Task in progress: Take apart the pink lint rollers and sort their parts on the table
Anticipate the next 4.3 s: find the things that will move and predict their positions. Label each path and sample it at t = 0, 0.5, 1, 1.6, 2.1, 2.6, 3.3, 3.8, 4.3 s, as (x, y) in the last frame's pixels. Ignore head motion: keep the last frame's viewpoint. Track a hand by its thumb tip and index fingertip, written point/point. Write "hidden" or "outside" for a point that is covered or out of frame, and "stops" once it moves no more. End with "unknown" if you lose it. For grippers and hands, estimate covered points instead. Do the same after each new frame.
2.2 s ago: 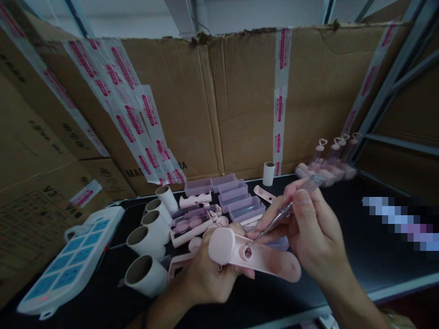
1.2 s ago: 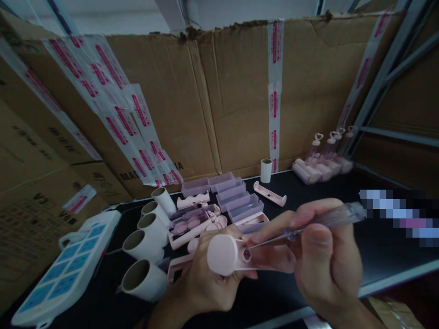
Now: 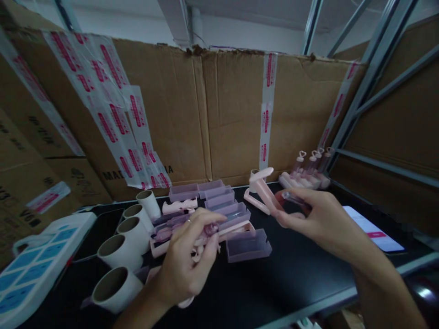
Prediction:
clear-handled screwdriver: (288, 196) (280, 197) (271, 199) (246, 223) (263, 293) (234, 262) (218, 246) (258, 275) (276, 249)
pink roller frame: (269, 195) (256, 208) hidden hidden (257, 216) stops
translucent purple handle: (209, 230) (200, 213) (221, 219) (219, 232) (223, 274) (183, 289) hidden hidden hidden
pink heart-loop cap: hidden (229, 227) (253, 214) (231, 232) (236, 271) hidden hidden hidden hidden
left hand: (216, 238)/(225, 225) (193, 205)/(187, 199) (218, 222)/(206, 220) (234, 240)/(226, 240) (265, 310)/(245, 305) (205, 275)/(207, 271) (194, 220)/(200, 216) (191, 220)/(199, 213) (214, 223)/(222, 217)
right hand: (272, 213)/(276, 212) (266, 221)/(270, 219) (258, 198)/(256, 219) (235, 220)/(241, 239) (243, 258)/(246, 271) unknown

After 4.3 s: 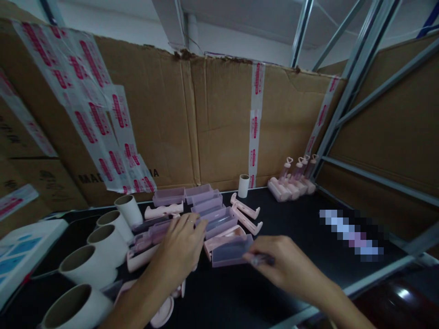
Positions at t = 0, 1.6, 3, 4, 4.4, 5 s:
clear-handled screwdriver: (257, 260) (276, 236) stops
pink roller frame: (279, 186) (272, 192) (281, 189) (218, 222) (219, 224) (225, 223)
white lint roll: hidden hidden (267, 192) (202, 234) (198, 234) (208, 225)
translucent purple cover: hidden (267, 196) (241, 293) (234, 288) stops
translucent purple handle: (285, 173) hidden (309, 189) hidden hidden (212, 317)
pink heart-loop cap: (288, 163) hidden (337, 185) hidden hidden (240, 318)
left hand: (198, 231)/(207, 225) (220, 260)/(225, 259) (236, 317)/(231, 288) (225, 237)/(208, 201) (224, 249)/(205, 200) (226, 241)/(221, 207)
right hand: (252, 252)/(254, 260) (275, 188)/(279, 195) (282, 200)/(273, 198) (230, 242)/(219, 214) (222, 235)/(211, 227) (229, 226)/(217, 225)

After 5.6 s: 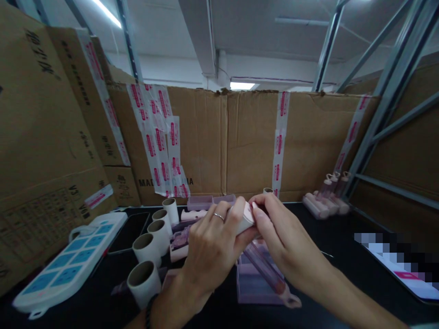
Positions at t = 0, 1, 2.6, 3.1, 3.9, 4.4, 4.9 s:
pink roller frame: (250, 216) (246, 230) (272, 221) (288, 221) stops
white lint roll: (243, 219) (213, 207) (237, 227) (236, 224) (209, 208) (212, 208) (217, 210)
translucent purple handle: (264, 268) (281, 260) hidden (307, 230) stops
pink heart-loop cap: (289, 298) (313, 286) (331, 238) stops
left hand: (258, 228)/(245, 202) (219, 200)/(206, 185) (247, 235)/(250, 216) (246, 228)/(247, 215) (208, 202)/(196, 192) (211, 203)/(197, 196) (217, 208)/(202, 198)
right hand: (256, 209)/(250, 215) (251, 227)/(247, 202) (259, 227)/(245, 213) (255, 216)/(243, 209) (229, 215)/(224, 208) (233, 216)/(226, 206) (236, 221)/(228, 213)

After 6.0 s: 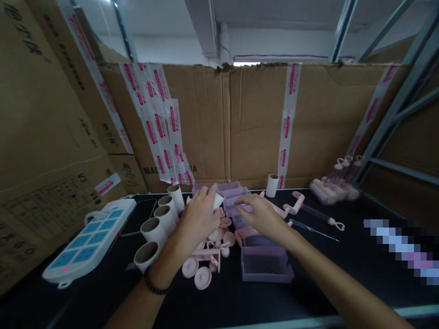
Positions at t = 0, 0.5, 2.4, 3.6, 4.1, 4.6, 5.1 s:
clear-handled screwdriver: (309, 228) (309, 228) (309, 228) (330, 199) (317, 204) (324, 204) (313, 207)
pink roller frame: (295, 205) (295, 205) (298, 194) (235, 209) (240, 212) (246, 216) (253, 222)
white lint roll: (216, 200) (230, 201) hidden (165, 186) stops
translucent purple handle: (315, 214) hidden (312, 202) hidden hidden hidden hidden
left hand: (219, 206)/(222, 187) (234, 214)/(220, 178) (205, 193)/(208, 182) (239, 214)/(237, 220) unknown
right hand: (241, 208)/(234, 206) (280, 218)/(271, 204) (315, 206)/(317, 206) (321, 208)/(327, 205) (310, 209)/(313, 203) (330, 204)/(326, 198) (316, 208)/(314, 203)

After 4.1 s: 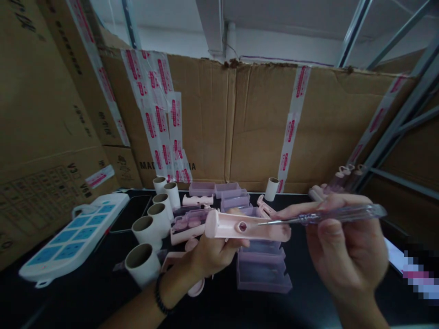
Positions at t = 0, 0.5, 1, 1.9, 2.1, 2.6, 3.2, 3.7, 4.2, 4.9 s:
clear-handled screwdriver: (329, 216) (335, 216) (324, 218) (329, 223) (331, 223) (322, 221) (307, 224) (291, 228) (294, 211) (297, 193)
pink roller frame: (242, 218) (247, 224) (253, 232) (257, 253) (257, 254) (259, 255) (260, 253) (251, 224) hidden hidden
translucent purple handle: hidden hidden hidden hidden hidden hidden hidden hidden (220, 186) (242, 198)
right hand: (323, 221)/(326, 215) (344, 216)/(340, 209) (328, 219)/(325, 213) (333, 225)/(331, 218) (330, 224)/(330, 218) (327, 221)/(323, 217) (310, 222)/(307, 222) (266, 242)/(268, 230) unknown

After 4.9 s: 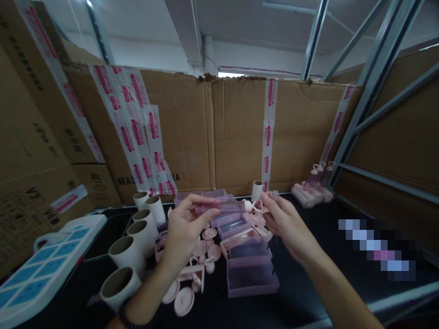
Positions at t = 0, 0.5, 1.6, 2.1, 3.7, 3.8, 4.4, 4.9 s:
clear-handled screwdriver: (273, 196) (260, 207) (263, 229) (212, 236) hidden hidden hidden hidden
translucent purple handle: (223, 207) (232, 226) hidden hidden hidden hidden hidden hidden
pink heart-loop cap: (251, 207) (242, 225) hidden hidden hidden hidden hidden hidden
pink lint roller with heart loop: (304, 193) (304, 193) (304, 193) (304, 193) (292, 205) (290, 206) (217, 230) (221, 233)
left hand: (219, 210)/(212, 205) (232, 232)/(237, 213) (205, 226)/(208, 224) (196, 236)/(205, 228) (218, 228)/(222, 234) (220, 228)/(225, 231) (222, 224)/(219, 217) (226, 230)/(219, 219)
right hand: (257, 196)/(257, 210) (244, 203)/(240, 217) (249, 233)/(254, 243) (215, 243)/(214, 242) (302, 202)/(307, 207) (299, 199)/(303, 202) (287, 194)/(284, 201) (281, 203)/(279, 199)

